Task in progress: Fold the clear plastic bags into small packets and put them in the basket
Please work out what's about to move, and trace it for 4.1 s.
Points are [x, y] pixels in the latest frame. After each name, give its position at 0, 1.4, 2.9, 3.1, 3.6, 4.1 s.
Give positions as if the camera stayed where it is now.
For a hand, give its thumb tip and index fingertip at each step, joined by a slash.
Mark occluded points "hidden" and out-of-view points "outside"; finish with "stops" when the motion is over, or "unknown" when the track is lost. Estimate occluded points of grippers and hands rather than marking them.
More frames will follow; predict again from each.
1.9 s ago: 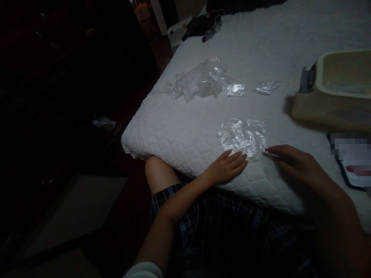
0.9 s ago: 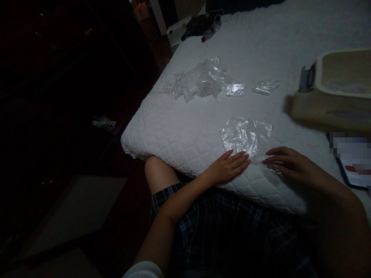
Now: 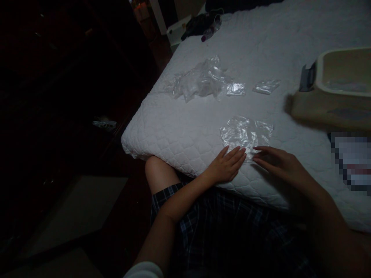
right hand: [254, 159]/[251, 150] [276, 159]/[271, 154] [260, 157]/[259, 155] [257, 157]/[255, 155] [254, 158]/[250, 157] [254, 158]/[248, 156]

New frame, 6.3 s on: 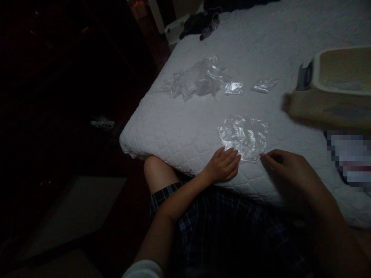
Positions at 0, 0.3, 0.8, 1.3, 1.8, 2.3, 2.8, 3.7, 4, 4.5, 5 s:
clear plastic bag: [243, 138] [243, 138] [242, 139] [240, 139] [243, 140] [244, 140] [243, 141] [245, 146] stops
left hand: [236, 168]/[240, 157] [237, 168]/[240, 159] [236, 170]/[241, 161] [234, 168]/[236, 161] [235, 172]/[239, 166] [219, 127]/[218, 130] [221, 126]/[220, 129] [220, 130]/[221, 130] [220, 131]/[221, 130] [219, 132]/[222, 131] [218, 131]/[222, 132]

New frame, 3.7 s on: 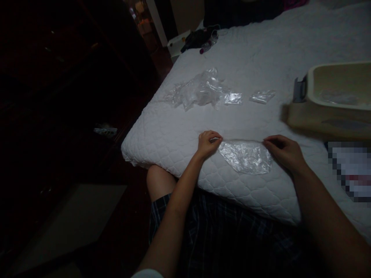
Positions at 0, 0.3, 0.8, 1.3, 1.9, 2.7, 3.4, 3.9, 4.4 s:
left hand: [221, 139]/[221, 139] [221, 140]/[221, 139] [220, 141]/[222, 140] [218, 140]/[222, 141] [219, 141]/[223, 142] [224, 145]/[224, 141] [224, 147]/[225, 140] [220, 144]/[220, 140] [221, 155]/[215, 154]
right hand: [263, 143]/[264, 141] [263, 143]/[264, 141] [263, 143]/[264, 142] [267, 146]/[264, 146] [266, 147]/[262, 146] [247, 163]/[246, 146] [261, 158]/[255, 142] [272, 151]/[270, 141] [262, 154]/[262, 149]

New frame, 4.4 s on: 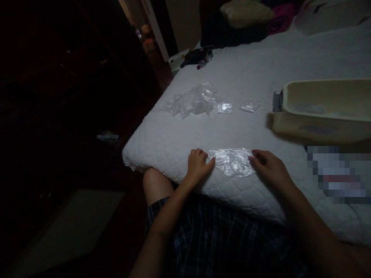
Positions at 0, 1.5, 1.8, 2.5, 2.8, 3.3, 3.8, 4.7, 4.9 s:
left hand: [214, 158]/[208, 158] [220, 156]/[216, 155] [220, 156]/[214, 155] [220, 156]/[216, 154] [219, 156]/[216, 154] [216, 160]/[219, 158] [216, 163]/[219, 161] [211, 160]/[216, 153] [226, 174]/[227, 161]
right hand: [250, 157]/[250, 153] [252, 162]/[256, 150] [251, 162]/[254, 155] [250, 160]/[252, 160] [250, 161]/[249, 155] [252, 160]/[252, 161] [262, 158]/[256, 149] [220, 180]/[226, 163] [221, 180]/[226, 163]

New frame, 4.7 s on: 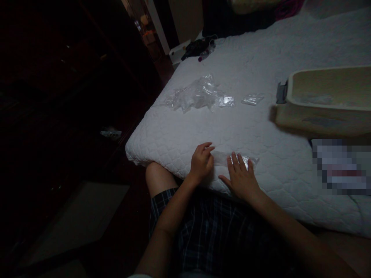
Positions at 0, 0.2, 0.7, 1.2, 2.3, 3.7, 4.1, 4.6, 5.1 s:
left hand: [211, 153]/[216, 147] [226, 167]/[228, 154] [223, 168]/[226, 156] [224, 168]/[226, 155] [223, 167]/[224, 154] [220, 166]/[225, 154] [220, 166]/[225, 154] [221, 166]/[224, 155] [222, 167]/[225, 157]
right hand: [221, 173]/[227, 157] [222, 173]/[227, 157] [225, 171]/[228, 153] [226, 171]/[231, 154] [245, 164]/[251, 148] [310, 157]/[316, 155] [305, 155]/[313, 145] [235, 167]/[237, 152] [239, 166]/[241, 150]

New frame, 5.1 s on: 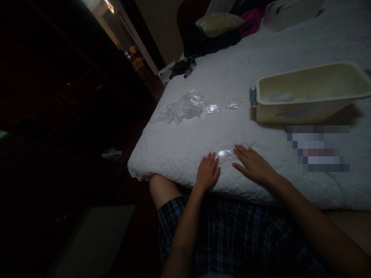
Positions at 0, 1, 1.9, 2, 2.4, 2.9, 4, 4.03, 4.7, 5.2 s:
clear plastic bag: [228, 155] [229, 150] [230, 157] [230, 158] [230, 158] [230, 149] stops
left hand: [219, 168]/[220, 159] [221, 174]/[224, 167] [224, 163]/[227, 160] [224, 163]/[227, 159] [223, 160]/[225, 158] [225, 157]/[226, 158] [227, 155]/[226, 158] stops
right hand: [233, 164]/[232, 150] [235, 162]/[227, 159] [239, 162]/[231, 157] [239, 162]/[231, 157] [237, 161]/[232, 158] [235, 158]/[233, 159] [237, 154]/[237, 153] [237, 154]/[237, 152] [237, 154]/[237, 150] [233, 162]/[228, 150]

